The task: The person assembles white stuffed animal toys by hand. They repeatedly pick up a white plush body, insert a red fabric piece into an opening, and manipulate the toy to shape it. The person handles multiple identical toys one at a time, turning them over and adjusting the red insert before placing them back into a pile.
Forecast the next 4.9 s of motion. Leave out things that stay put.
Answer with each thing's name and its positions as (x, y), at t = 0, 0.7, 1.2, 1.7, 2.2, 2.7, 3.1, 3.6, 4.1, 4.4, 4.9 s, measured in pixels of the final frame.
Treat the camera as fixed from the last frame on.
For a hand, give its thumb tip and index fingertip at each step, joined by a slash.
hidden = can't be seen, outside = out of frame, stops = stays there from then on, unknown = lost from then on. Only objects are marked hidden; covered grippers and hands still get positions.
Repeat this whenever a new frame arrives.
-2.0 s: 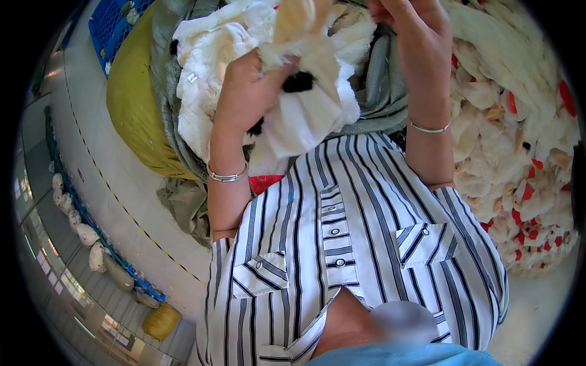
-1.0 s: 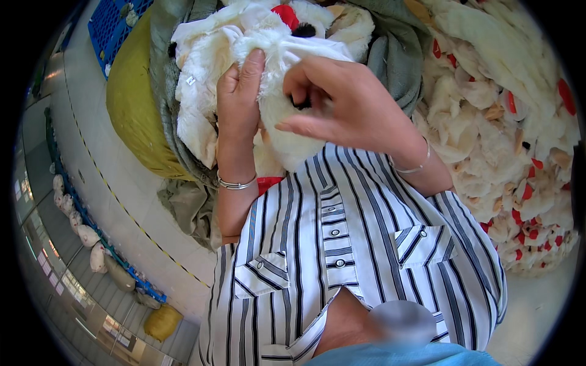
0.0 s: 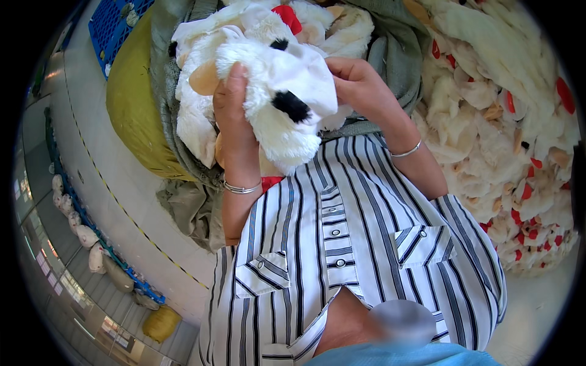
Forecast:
white plush lamb skin with red feet: (282, 101) (293, 81) (262, 161) (281, 86) (280, 95) (303, 111) (303, 116) (303, 117) (306, 117) (299, 118) (287, 101)
left hand: (236, 68)/(252, 56) (230, 77)/(236, 94) (112, 63)/(108, 52) (260, 59)/(261, 49) (275, 35)/(275, 25) (305, 72)/(305, 51) (309, 76)/(306, 52) (298, 76)/(304, 53) (310, 70)/(313, 59) (291, 55)/(298, 50) (242, 98)/(230, 80)
right hand: (316, 80)/(307, 77) (382, 59)/(387, 33) (298, 100)/(286, 127) (318, 87)/(316, 68) (310, 113)/(300, 107) (347, 34)/(341, 11) (351, 46)/(346, 31) (335, 58)/(326, 49) (346, 53)/(347, 35) (355, 48)/(357, 38) (377, 53)/(369, 44)

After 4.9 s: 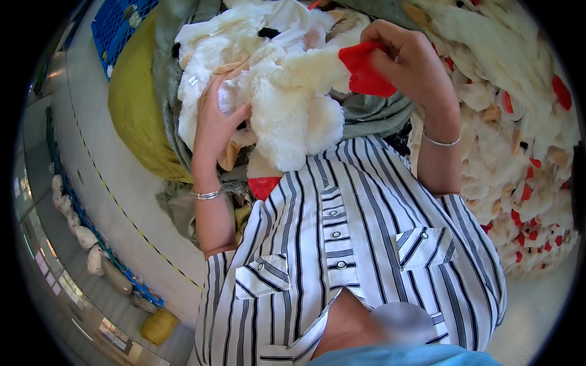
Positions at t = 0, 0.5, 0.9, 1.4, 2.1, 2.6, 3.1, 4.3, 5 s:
white plush lamb skin with red feet: (288, 101) (285, 95) (284, 104) (286, 108) (284, 114) (288, 113) (286, 113) (289, 116) (258, 48)
left hand: (244, 98)/(233, 81) (192, 95)/(179, 80) (245, 81)/(235, 39) (261, 67)/(249, 24) (262, 65)/(251, 47) (266, 68)/(266, 55) (281, 70)/(277, 67) (264, 73)/(257, 51) (75, 57)/(85, 37)
right hand: (377, 54)/(368, 46) (376, 33)/(360, 27) (302, 63)/(304, 49) (288, 81)/(292, 62) (297, 75)/(281, 57) (289, 72)/(286, 55) (289, 76)/(288, 64) (289, 71)/(292, 60) unknown

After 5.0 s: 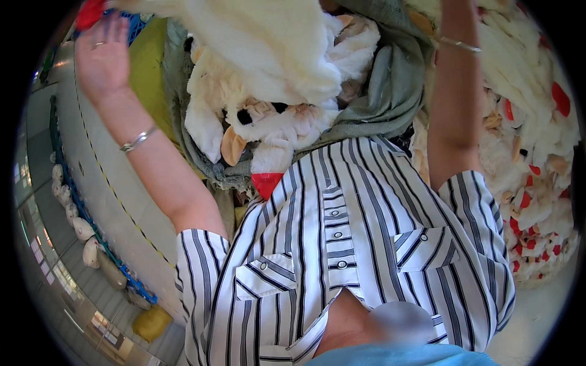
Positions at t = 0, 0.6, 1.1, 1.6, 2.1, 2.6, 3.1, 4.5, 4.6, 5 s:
white plush lamb skin with red feet: (270, 46) (273, 43) (282, 48) (286, 53) (288, 63) (282, 119) hidden hidden hidden hidden
left hand: (92, 39)/(103, 22) (275, 75)/(276, 73) (228, 79)/(229, 73) (232, 72)/(237, 76) (234, 70)/(239, 66) (241, 98)/(247, 97) (227, 75)/(235, 79) (378, 117)/(411, 89) (377, 156)/(419, 130) outside
right hand: outside (297, 77)/(307, 84) (352, 34)/(346, 42) (328, 45)/(334, 51) (343, 49)/(344, 57) (300, 119)/(301, 130) (474, 9)/outside (311, 49)/(305, 55) (316, 50)/(309, 55) (324, 60)/(317, 65)

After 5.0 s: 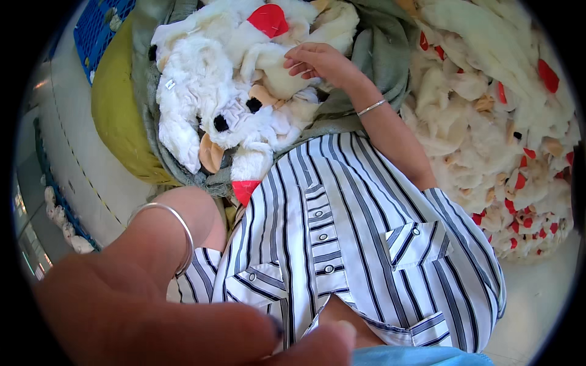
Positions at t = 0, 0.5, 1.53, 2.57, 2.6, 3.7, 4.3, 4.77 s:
right hand: (293, 52)/(287, 58) (292, 56)/(287, 62) (295, 83)/(299, 94) (299, 88)/(304, 94) (299, 88)/(303, 94) (296, 85)/(300, 92) stops

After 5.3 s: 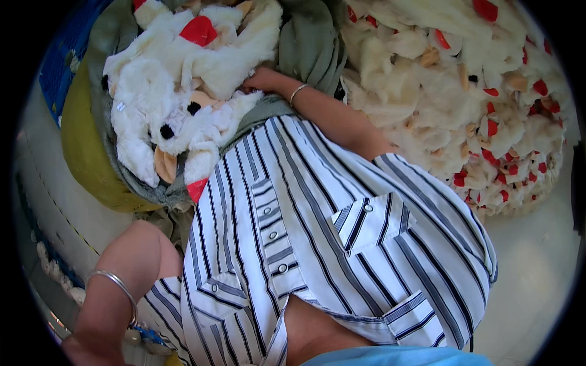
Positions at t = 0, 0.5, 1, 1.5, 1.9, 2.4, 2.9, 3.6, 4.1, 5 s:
white plush lamb skin with red feet: (149, 93) (149, 93) (156, 100) (187, 93) (156, 74) (197, 60) (203, 58) (161, 75) (108, 74) (180, 90)
right hand: (242, 85)/(246, 91) (241, 89)/(246, 91) (244, 88)/(252, 92) (242, 79)/(239, 81) (247, 86)/(246, 90) (213, 84)/(206, 67) (219, 96)/(208, 78) (237, 68)/(228, 61) unknown

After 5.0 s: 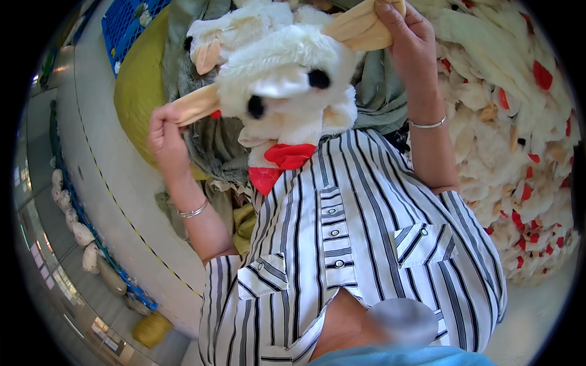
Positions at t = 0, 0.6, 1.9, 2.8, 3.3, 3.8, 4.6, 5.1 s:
white plush lamb skin with red feet: (288, 87) (300, 80) (311, 83) (306, 83) (302, 84) (301, 81) (283, 58) (287, 58)
left hand: (172, 113)/(177, 114) (264, 63)/(267, 52) (279, 75)/(294, 71) (269, 56)/(294, 51) (274, 60)/(293, 55) (276, 49)/(299, 50) (242, 56)/(249, 57) (257, 59)/(264, 61)
right hand: (395, 2)/(382, 2) outside (326, 34)/(311, 39) (340, 47)/(338, 39) (316, 89)/(303, 70) (301, 121)/(307, 129) (317, 79)/(318, 74) (323, 108)/(319, 99)

